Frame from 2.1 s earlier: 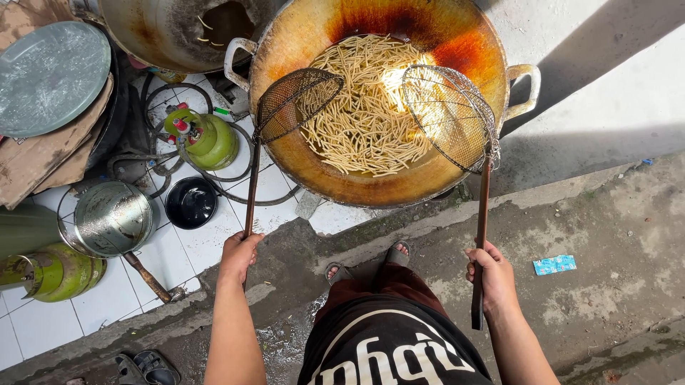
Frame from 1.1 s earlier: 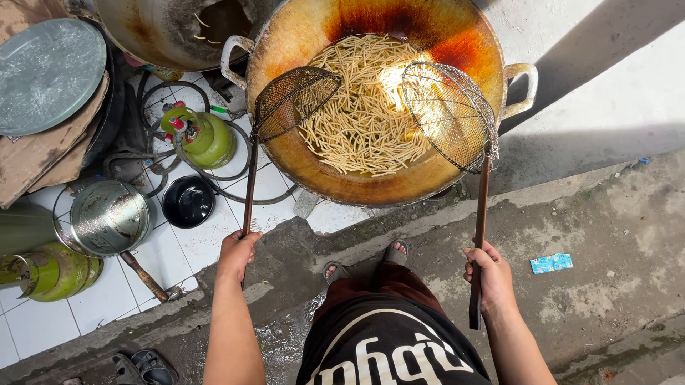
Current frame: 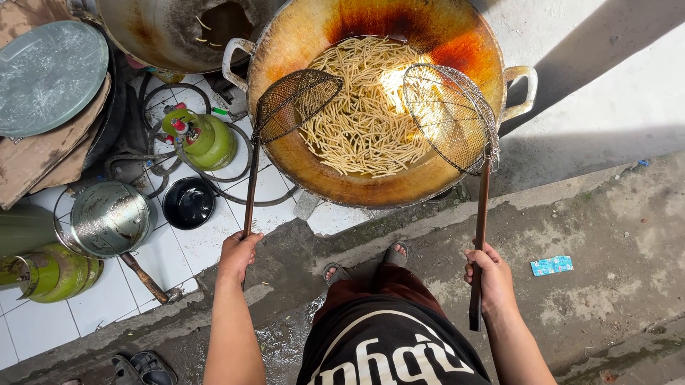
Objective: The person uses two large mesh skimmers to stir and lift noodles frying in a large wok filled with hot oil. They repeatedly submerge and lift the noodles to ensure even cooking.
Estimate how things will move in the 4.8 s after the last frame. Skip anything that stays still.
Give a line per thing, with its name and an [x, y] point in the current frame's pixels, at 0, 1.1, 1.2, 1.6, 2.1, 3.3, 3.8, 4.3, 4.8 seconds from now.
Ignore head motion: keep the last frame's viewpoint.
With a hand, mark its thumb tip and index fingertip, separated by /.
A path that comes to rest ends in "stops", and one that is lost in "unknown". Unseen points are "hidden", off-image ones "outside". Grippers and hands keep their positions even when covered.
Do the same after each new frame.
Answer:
dark mesh skimmer with thin wooden handle: [281, 112] [281, 111] [280, 111] [280, 110] [282, 108] [283, 107] [274, 101] [270, 82] [281, 91]
large wire skimmer with broad wooden handle: [463, 128] [465, 128] [464, 128] [468, 124] [469, 124] [476, 23] [399, 28] [388, 89] [446, 37]
batch of pale noodle sticks: [366, 109] [366, 109] [366, 109] [366, 109] [366, 109] [366, 109] [363, 109] [368, 129] [372, 118]
left hand: [260, 235]/[256, 240] [261, 235]/[257, 238] [261, 234]/[258, 238] [263, 233]/[259, 237] [264, 231]/[260, 235] [301, 243]/[300, 247] [307, 238]/[307, 241] [304, 212]/[302, 216] [309, 217]/[305, 220]
right hand: [466, 254]/[472, 242] [467, 254]/[470, 241] [466, 252]/[470, 243] [472, 250]/[475, 240] [473, 248]/[477, 245] [477, 111]/[483, 112] [407, 112]/[408, 109] [456, 182]/[454, 164] [479, 135]/[485, 121]

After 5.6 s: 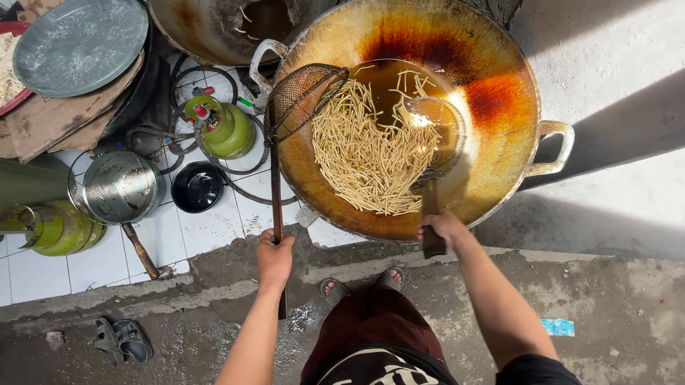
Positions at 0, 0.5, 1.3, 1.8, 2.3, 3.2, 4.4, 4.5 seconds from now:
dark mesh skimmer with thin wooden handle: [296, 106] [281, 103] [268, 97] [280, 97] [289, 103] [286, 114] [277, 110] [275, 109]
large wire skimmer with broad wooden handle: [437, 147] [390, 118] [351, 143] [368, 173] [406, 159] [405, 127] [397, 132] [410, 131]
batch of pale noodle sticks: [369, 152] [346, 142] [341, 161] [370, 137] [381, 127] [378, 140] [373, 144] [372, 145]
left hand: [290, 241]/[283, 236] [280, 231]/[277, 230] [276, 228]/[270, 226] [282, 226]/[277, 227] [291, 235]/[286, 234] [303, 248]/[298, 247] [273, 248]/[268, 246] [272, 248]/[267, 246]
right hand: [421, 222]/[419, 224] [383, 239]/[391, 229] [389, 285]/[399, 258] [443, 299]/[440, 264] [457, 265]/[453, 237] [443, 238]/[444, 202] [440, 246]/[440, 214] [453, 256]/[456, 221]

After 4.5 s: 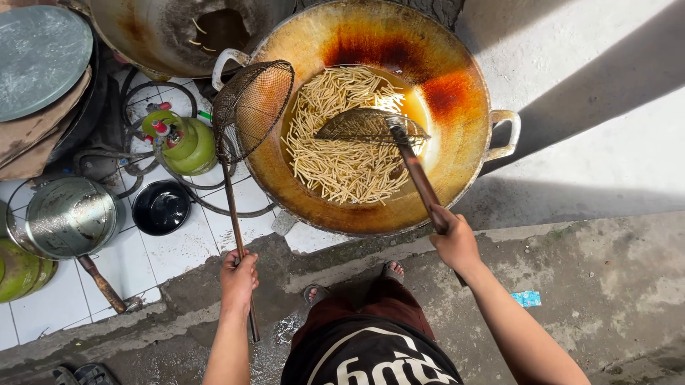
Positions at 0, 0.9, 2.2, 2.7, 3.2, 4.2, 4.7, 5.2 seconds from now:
dark mesh skimmer with thin wooden handle: [245, 115] [249, 119] [256, 124] [253, 105] [248, 120] [244, 127] [253, 125] [249, 122]
large wire skimmer with broad wooden handle: [379, 127] [438, 112] [415, 134] [472, 99] [435, 159] [453, 167] stops
left hand: [255, 255]/[250, 254] [253, 255]/[249, 255] [257, 257]/[252, 257] [251, 259]/[247, 256] [248, 273]/[243, 271] [249, 275]/[243, 273] [251, 270]/[245, 267] [245, 269]/[241, 266]
right hand: [432, 240]/[430, 207] [469, 241]/[475, 205] [445, 254]/[457, 247] [452, 247]/[473, 245] [474, 294]/[474, 287] [485, 304]/[484, 297] stops

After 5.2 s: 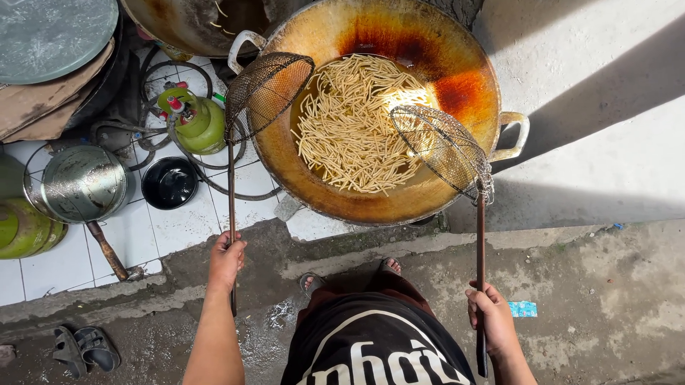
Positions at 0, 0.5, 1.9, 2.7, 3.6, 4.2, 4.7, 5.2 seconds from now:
large wire skimmer with broad wooden handle: [453, 156] [453, 155] [463, 152] stops
right hand: [469, 292]/[470, 288] [463, 283]/[465, 284] [470, 277]/[473, 280] [466, 277]/[470, 278] stops

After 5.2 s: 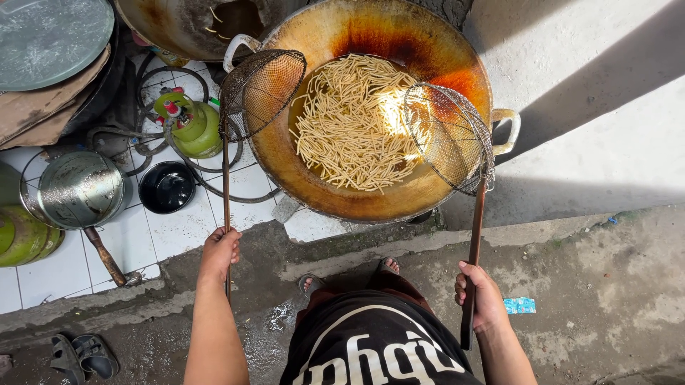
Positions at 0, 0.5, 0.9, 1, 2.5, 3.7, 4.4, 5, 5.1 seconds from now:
dark mesh skimmer with thin wooden handle: [253, 101] [253, 100] [251, 101] [251, 100] [247, 100] [243, 97] [252, 94] [245, 88] [246, 91]
large wire skimmer with broad wooden handle: [458, 145] [460, 144] [462, 144] [461, 143] [374, 166] [393, 73] [404, 35] [363, 72] [367, 80]
batch of pale noodle sticks: [358, 123] [358, 123] [358, 123] [358, 123] [358, 123] [337, 118] [352, 103] [358, 118] [359, 124]
right hand: [461, 264]/[465, 269] [462, 262]/[469, 271] [463, 259]/[470, 270] [463, 259]/[470, 269] [425, 252]/[426, 250] [397, 161]/[404, 161] [396, 113]/[403, 112] [384, 153]/[391, 149] [393, 164]/[399, 158]

